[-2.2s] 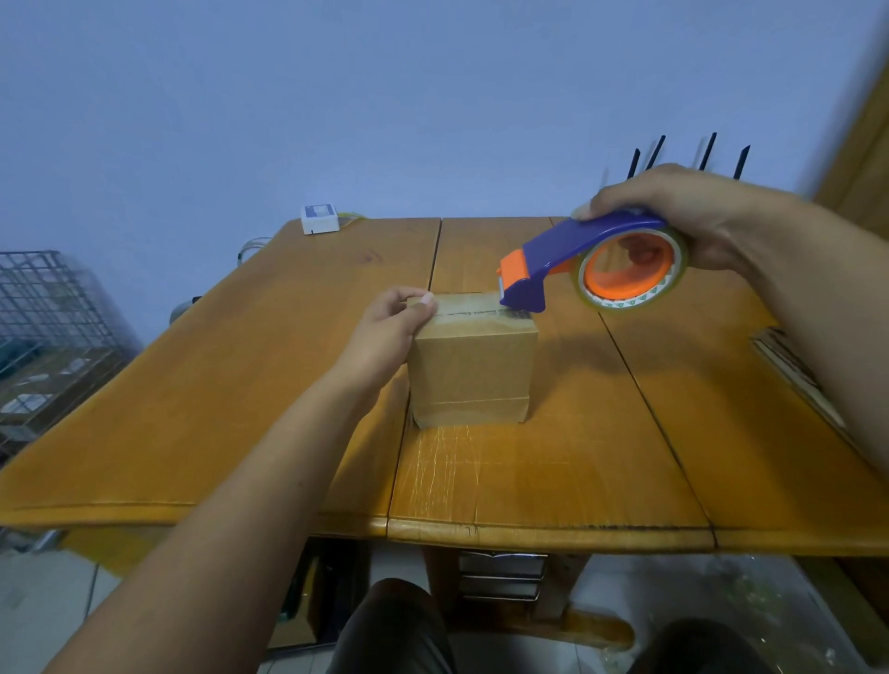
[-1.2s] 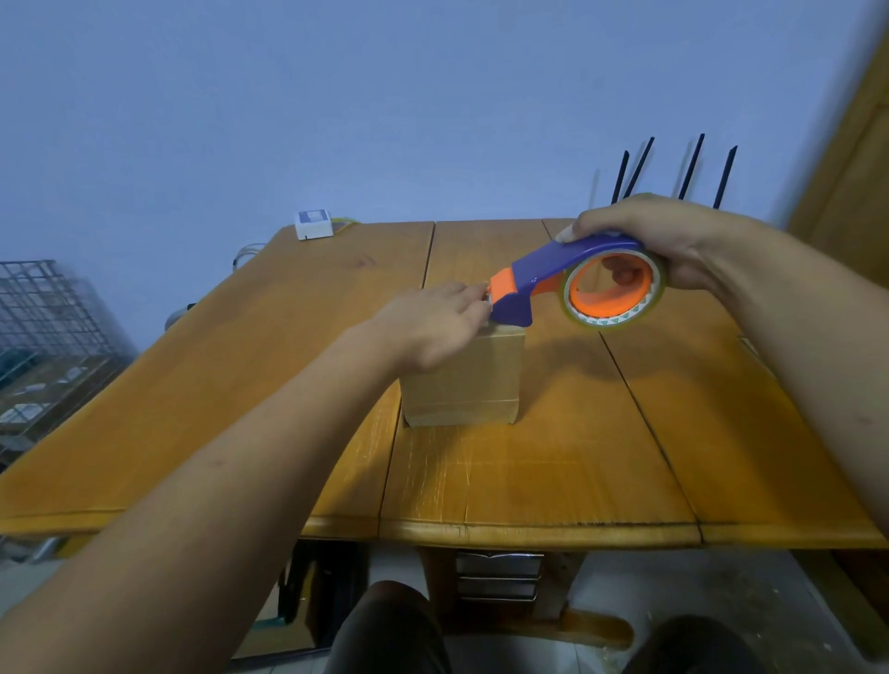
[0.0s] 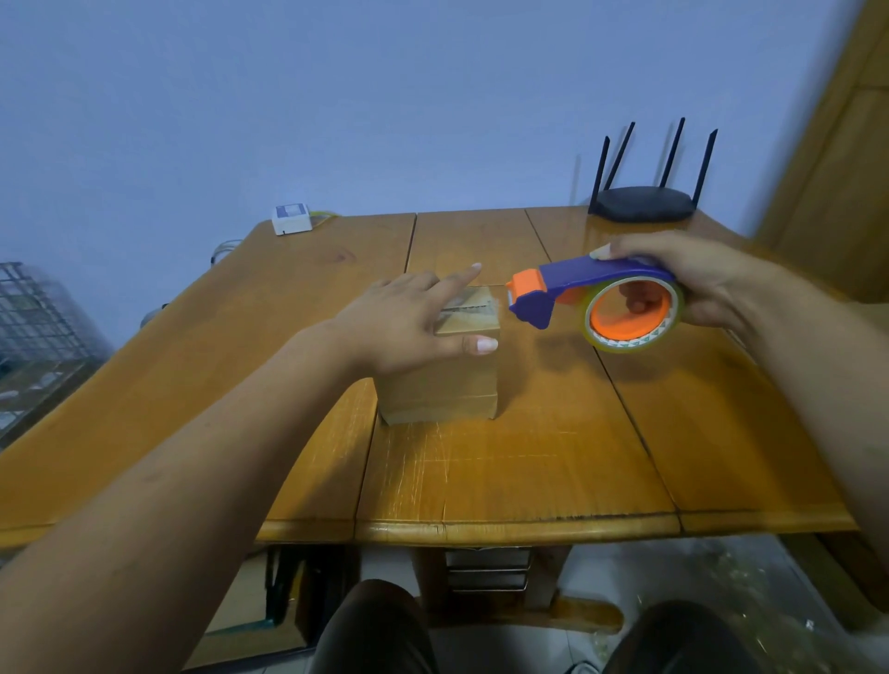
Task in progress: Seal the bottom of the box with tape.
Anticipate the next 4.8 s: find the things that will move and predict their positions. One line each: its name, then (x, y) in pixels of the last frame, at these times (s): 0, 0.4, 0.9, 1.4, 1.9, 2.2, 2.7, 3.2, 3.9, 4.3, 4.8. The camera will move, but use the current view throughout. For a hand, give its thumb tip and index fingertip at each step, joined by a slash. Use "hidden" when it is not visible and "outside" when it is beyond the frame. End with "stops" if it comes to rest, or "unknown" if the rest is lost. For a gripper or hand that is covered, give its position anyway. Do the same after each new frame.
small brown cardboard box: (439, 364) (438, 365) (439, 366) (439, 367) (441, 368) (443, 371) (442, 370) (452, 353) (439, 301) (454, 297) (435, 268)
purple and orange tape dispenser: (594, 295) (601, 299) (613, 302) (591, 297) (585, 301) (577, 302) (580, 289) (535, 327) (518, 339) (541, 347) (541, 347)
left hand: (488, 337)/(477, 264) (488, 339)/(477, 265) (488, 338)/(481, 263) (493, 336)/(505, 295) (494, 336)/(504, 301) (490, 335)/(502, 301) (495, 337)/(499, 304) (498, 331)/(500, 290) (477, 329)/(467, 286) (480, 329)/(462, 218) (412, 279)/(366, 258)
right hand: (593, 254)/(588, 268) (606, 266)/(601, 281) (615, 266)/(611, 280) (581, 255)/(580, 270) (570, 255)/(578, 274) (566, 259)/(565, 272) (544, 269)/(578, 260) (530, 311)/(560, 328) (516, 302)/(526, 310) (455, 306)/(462, 285) (467, 291)/(470, 276)

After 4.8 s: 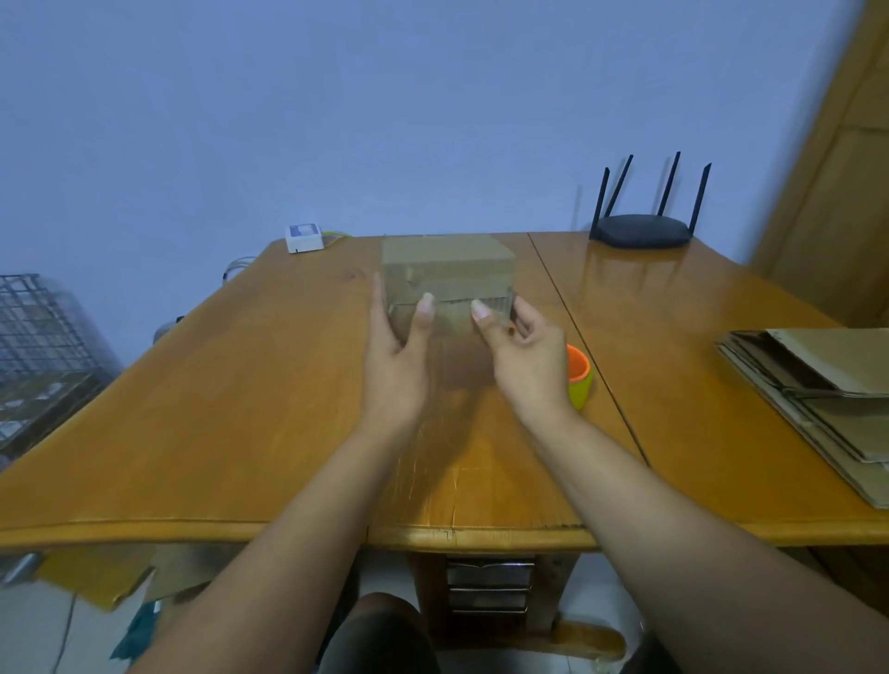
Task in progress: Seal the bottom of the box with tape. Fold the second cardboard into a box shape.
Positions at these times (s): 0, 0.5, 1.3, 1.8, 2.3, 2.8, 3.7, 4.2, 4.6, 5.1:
small brown cardboard box: (449, 286) (407, 296) (349, 275) (346, 262) stops
small brown cardboard box: (833, 359) (833, 359) (833, 359) (833, 359) (833, 359) (833, 359) outside outside outside outside
left hand: (429, 296)/(384, 276) (343, 293)/(347, 274) (298, 276)/(324, 279) (283, 252)/(318, 263) (299, 272)/(295, 272) (444, 265)/(458, 254) (874, 355)/(782, 325) (818, 345)/(753, 310) (830, 369)/(746, 318) (829, 325)/(699, 240)
right hand: (478, 308)/(481, 294) (428, 315)/(436, 307) (373, 292)/(366, 279) (368, 284)/(366, 265) (367, 294)/(380, 264) (478, 286)/(473, 245) outside outside outside outside

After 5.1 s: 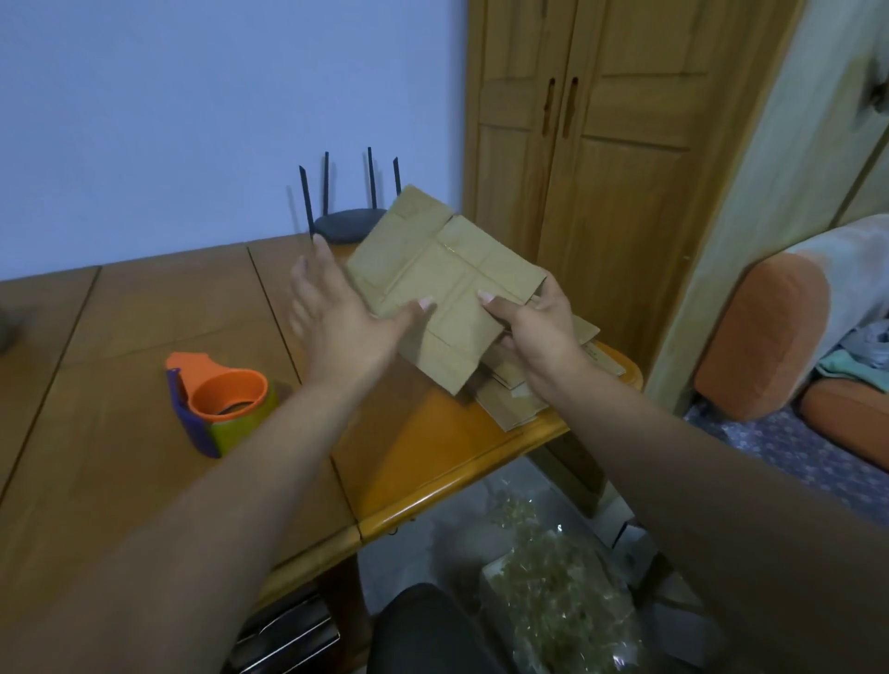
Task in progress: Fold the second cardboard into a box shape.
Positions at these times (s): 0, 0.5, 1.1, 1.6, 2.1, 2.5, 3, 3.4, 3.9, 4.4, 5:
small brown cardboard box: (442, 288) (343, 273) (11, 332) outside outside outside outside outside outside outside outside
left hand: (431, 297)/(320, 236) (340, 295)/(263, 258) (17, 378)/outside outside outside outside outside outside outside outside outside
right hand: (479, 297)/(505, 269) (399, 268)/(405, 246) (85, 276)/(113, 247) outside/(12, 288) outside outside (11, 334)/outside (28, 326)/(2, 279) outside outside outside

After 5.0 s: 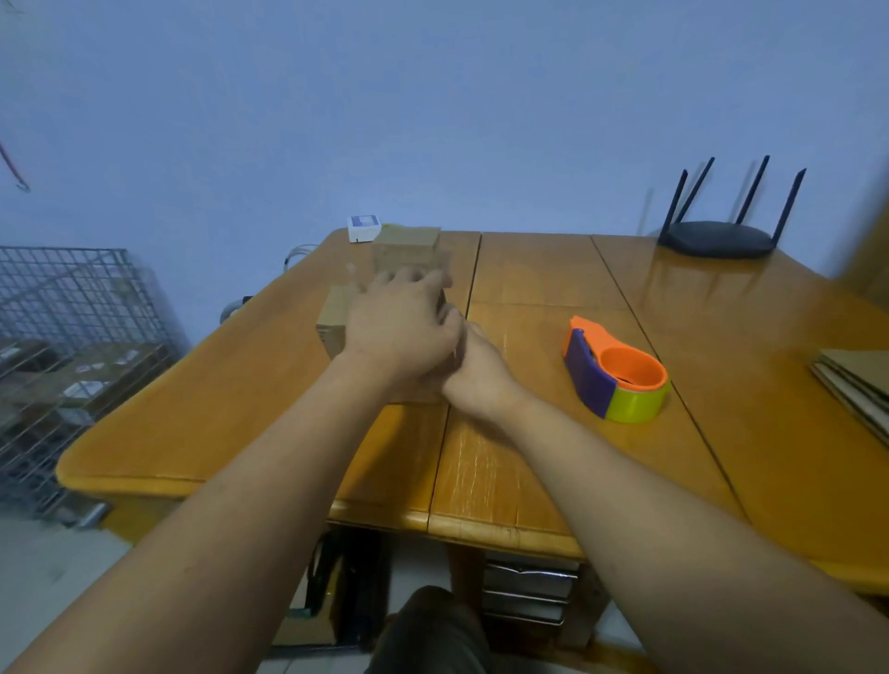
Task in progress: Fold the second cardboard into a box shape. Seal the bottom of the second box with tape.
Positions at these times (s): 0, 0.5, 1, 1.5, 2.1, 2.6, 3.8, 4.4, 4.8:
purple and orange tape dispenser: (614, 371) (614, 371) (637, 364) (648, 368) (653, 278) (535, 289) (540, 268) (558, 269) (564, 272)
small brown cardboard box: (389, 347) (394, 347) (489, 353) (498, 354) (455, 353) (422, 362) stops
left hand: (451, 304)/(448, 283) (457, 312)/(441, 295) (553, 319)/(537, 302) (561, 319)/(545, 305) (521, 312)/(484, 240) (480, 313)/(423, 244) (488, 314)/(429, 229) (486, 313)/(429, 231) (485, 309)/(442, 247)
right hand: (409, 383)/(426, 323) (439, 382)/(475, 309) (565, 361)/(592, 340) (588, 381)/(614, 394) (659, 252)/(624, 255) (576, 248)/(554, 263) (523, 213)/(531, 233) (557, 219)/(560, 235) (572, 224)/(577, 240)

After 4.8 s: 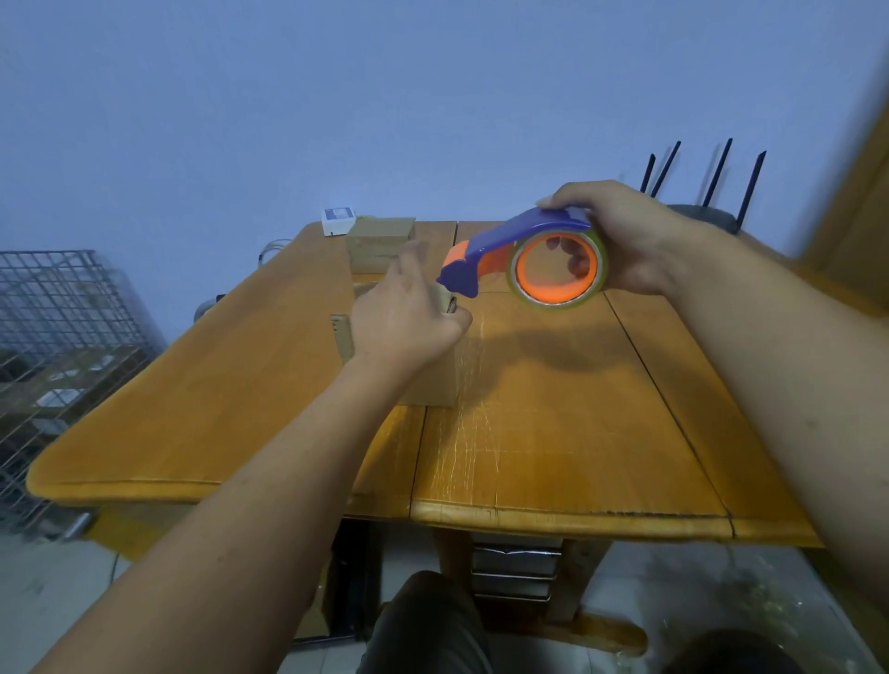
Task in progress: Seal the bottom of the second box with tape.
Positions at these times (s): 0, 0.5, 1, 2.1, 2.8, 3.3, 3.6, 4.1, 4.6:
purple and orange tape dispenser: (525, 257) (521, 270) (522, 262) (511, 260) (553, 256) (548, 262) (542, 271) (545, 279) (541, 279)
left hand: (459, 298)/(414, 238) (470, 283)/(411, 242) (438, 261)/(427, 259) (397, 256)/(401, 260) (394, 263)/(406, 242) (416, 292)/(421, 274) (419, 258)/(419, 279) (423, 279)/(421, 281) (434, 305)/(429, 296)
right hand: (538, 211)/(545, 226) (546, 238)/(556, 267) (545, 236)/(550, 267) (544, 234)/(556, 265) (571, 209)/(589, 228) (567, 216)/(565, 233) (562, 222)/(560, 239) (560, 228)/(559, 243) (557, 228)/(556, 243)

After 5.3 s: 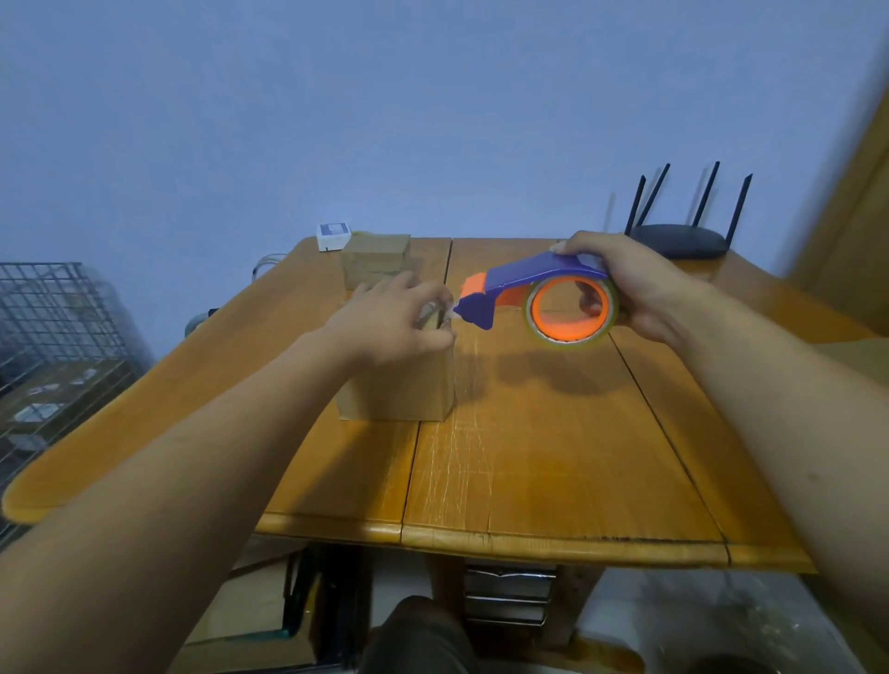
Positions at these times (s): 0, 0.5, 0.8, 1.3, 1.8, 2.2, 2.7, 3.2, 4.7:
purple and orange tape dispenser: (538, 295) (541, 264) (529, 268) (473, 277) (458, 288) (470, 287) (507, 271) (511, 292) (616, 316)
small brown cardboard box: (397, 364) (441, 342) (479, 346) (452, 364) (443, 364) (449, 367) (440, 367) (446, 369) (480, 365)
left hand: (456, 331)/(449, 303) (459, 293)/(450, 260) (450, 306)/(435, 284) (407, 334)/(396, 315) (385, 339)/(385, 324) (390, 342)/(394, 328) (388, 340)/(397, 339) (396, 341)/(412, 333) (462, 348)/(463, 316)
right hand: (554, 246)/(549, 262) (553, 210)/(555, 230) (532, 210)/(534, 231) (449, 221)/(481, 238) (437, 236)/(471, 252) (453, 231)/(469, 251) (487, 215)/(500, 233) (499, 239)/(516, 261) (627, 267)/(619, 282)

